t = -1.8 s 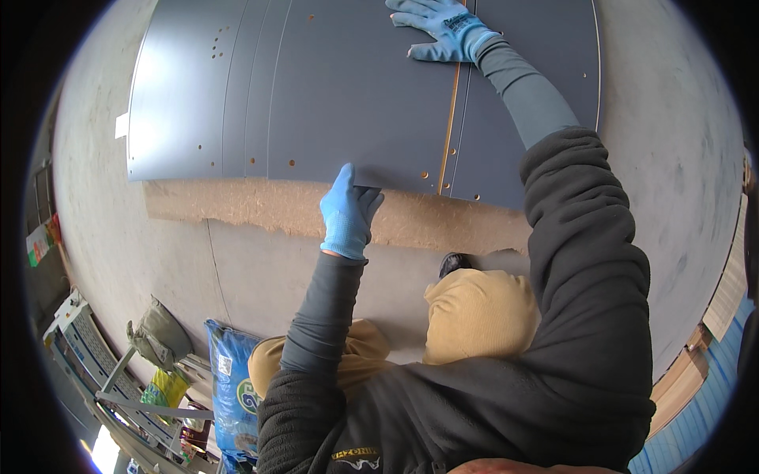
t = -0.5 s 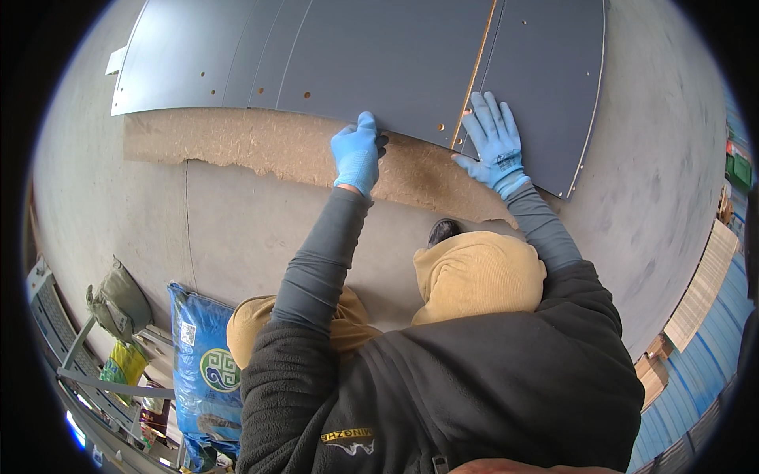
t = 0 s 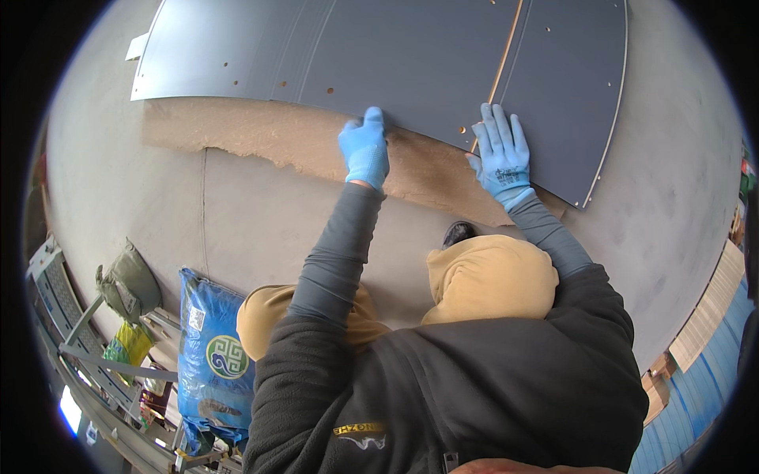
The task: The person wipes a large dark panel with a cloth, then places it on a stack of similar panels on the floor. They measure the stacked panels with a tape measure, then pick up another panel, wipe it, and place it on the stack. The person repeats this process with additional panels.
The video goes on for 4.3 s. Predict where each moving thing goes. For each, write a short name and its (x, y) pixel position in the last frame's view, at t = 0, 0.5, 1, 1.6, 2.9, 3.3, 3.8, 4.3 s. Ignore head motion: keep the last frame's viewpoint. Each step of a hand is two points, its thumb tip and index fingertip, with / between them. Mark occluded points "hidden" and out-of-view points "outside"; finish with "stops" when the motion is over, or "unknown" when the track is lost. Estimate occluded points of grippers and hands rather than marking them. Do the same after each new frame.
large dark panel with orange groove: (417, 36) (419, 37) (417, 38) (418, 41) (419, 33) (438, 6) outside outside
left hand: (371, 109)/(378, 123) (332, 95)/(340, 117) (330, 98)/(340, 117) (331, 96)/(338, 116) (330, 95)/(334, 110) (329, 97)/(332, 117) (330, 100)/(333, 111) (331, 100)/(333, 107)
right hand: (468, 155)/(479, 125) (470, 153)/(481, 126) (464, 157)/(479, 124) (484, 140)/(486, 131) (490, 126)/(495, 115) stops

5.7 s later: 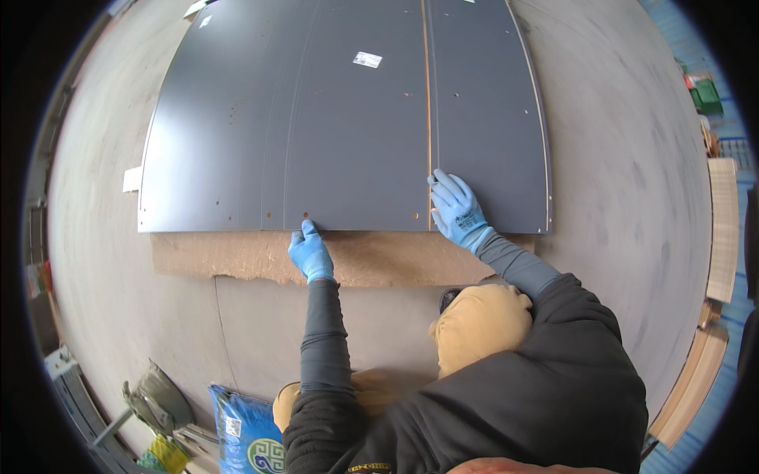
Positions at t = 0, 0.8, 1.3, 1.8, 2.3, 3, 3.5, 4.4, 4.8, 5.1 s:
left hand: (305, 220)/(316, 234) (325, 227)/(330, 234) (300, 226)/(267, 224) (313, 227)/(281, 218) (318, 229)/(282, 219) (354, 471)/(344, 452) outside outside outside outside
right hand: (436, 211)/(435, 193) (440, 236)/(439, 207) (440, 233)/(437, 207) (439, 232)/(438, 206) (438, 232)/(440, 209) (448, 385)/(446, 373) (474, 426)/(489, 412) outside/(367, 450) outside outside

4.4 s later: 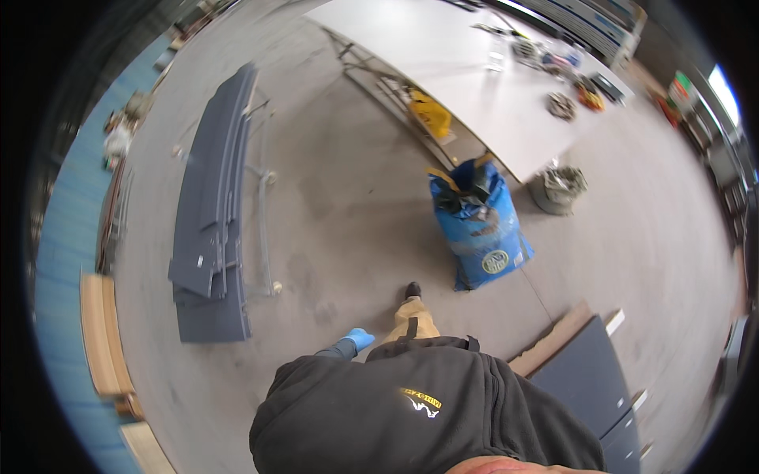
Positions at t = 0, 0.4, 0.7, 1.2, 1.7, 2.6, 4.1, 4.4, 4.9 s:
long narrow dark panel: (223, 148) (223, 148) (223, 148) (223, 148) (223, 148) (223, 148) (233, 155) (229, 164) (230, 154)
left hand: (370, 339)/(365, 338) (347, 280)/(348, 285) (336, 259)/(338, 264) (343, 263)/(343, 269) (271, 224)/(274, 230) (247, 223)/(249, 231) (208, 228)/(204, 241) (206, 227)/(203, 241) (221, 214)/(216, 228)
right hand: (510, 384)/(509, 390) (463, 270)/(466, 276) (446, 235)/(449, 237) (400, 153)/(408, 157) (340, 153)/(347, 156) (267, 150)/(272, 153) (251, 155)/(260, 158) (242, 174)/(251, 178) (237, 185)/(246, 192)

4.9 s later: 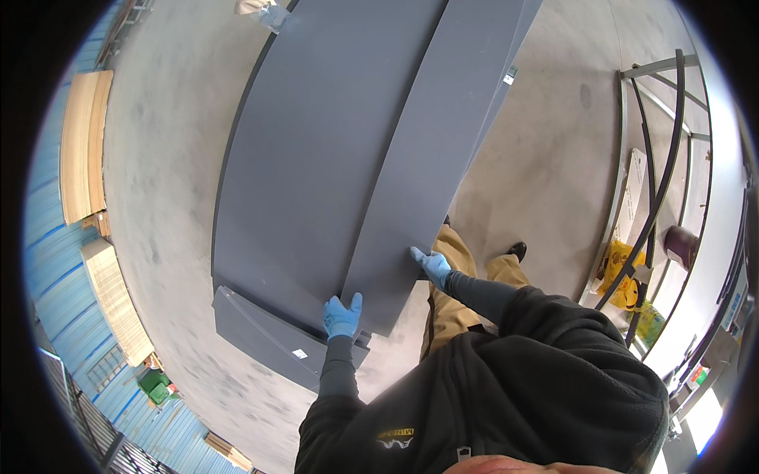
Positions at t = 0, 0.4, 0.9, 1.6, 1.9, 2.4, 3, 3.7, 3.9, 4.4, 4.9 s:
long narrow dark panel: (427, 136) (476, 123) (503, 122) (608, 140) (625, 127) (663, 169) (714, 204) (722, 209) (719, 217) (716, 225) (712, 225)
left hand: (359, 295)/(338, 301) (397, 292)/(384, 307) (459, 269)/(457, 283) (541, 197)/(522, 200) (578, 78)/(573, 93) (620, 54)/(621, 69) (721, 131)/(714, 138) (734, 167)/(729, 169) (734, 170)/(727, 171) (732, 177)/(720, 173) (732, 181)/(722, 179)
right hand: (411, 248)/(415, 254) (461, 252)/(453, 250) (502, 253)/(498, 257) (627, 242)/(619, 254) (663, 251)/(655, 263) (696, 264)/(685, 280) (715, 288)/(705, 296) (715, 287)/(708, 293) (716, 283)/(709, 289) (720, 283)/(714, 286) (728, 284)/(728, 289)

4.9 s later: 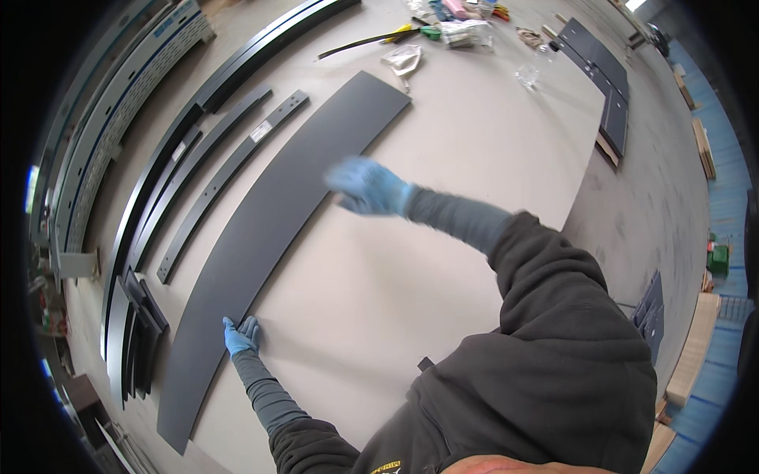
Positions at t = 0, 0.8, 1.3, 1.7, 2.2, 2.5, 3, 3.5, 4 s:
long narrow dark panel: (261, 225) (265, 210) stops
clear plastic bottle with black cap: (536, 68) (536, 68) (536, 68) (530, 68) (449, 45) (422, 39) stops
left hand: (222, 316)/(247, 317) (318, 267)/(303, 270) (413, 207)/(381, 204) (414, 211)/(382, 207) (417, 214)/(384, 210) (418, 213)/(384, 210) (413, 208)/(380, 206) (403, 191)/(368, 187) (567, 319)/(568, 301)
right hand: (340, 198)/(343, 186) (543, 157)/(554, 136) (551, 62)/(566, 44) (533, 48)/(540, 46) (445, 24)/(452, 20) (416, 19)/(423, 12) (496, 123)/(497, 102) (547, 343)/(544, 347) (532, 383)/(525, 381)

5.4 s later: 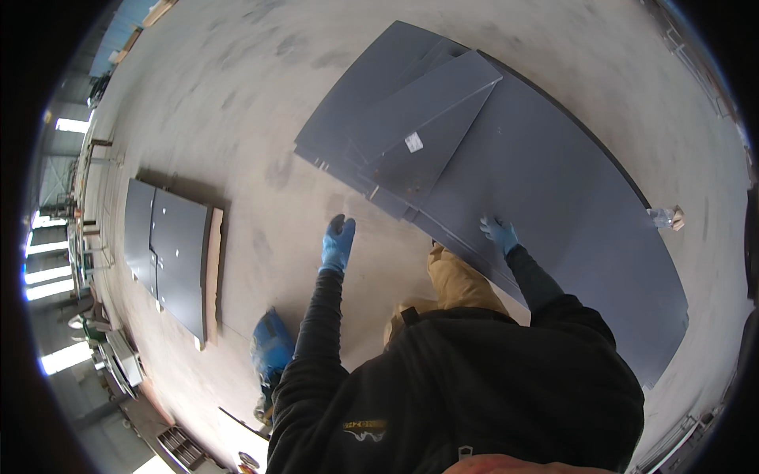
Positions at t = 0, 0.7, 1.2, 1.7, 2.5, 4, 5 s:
pair of short dark panels: (427, 121) (432, 114) (421, 100) (378, 79) (373, 80) (361, 83) (361, 83)
left hand: (351, 220)/(343, 216) (387, 119)/(383, 120) (378, 114)/(377, 119) (340, 97)/(343, 99) (338, 104)/(336, 105) (397, 196)/(409, 183) (376, 287)/(378, 296)
right hand: (485, 216)/(484, 217) (450, 148)/(452, 155) (418, 132)/(424, 137) (376, 100)/(392, 113) (369, 106)/(386, 111) (447, 239)/(450, 239) (488, 274)/(493, 278)

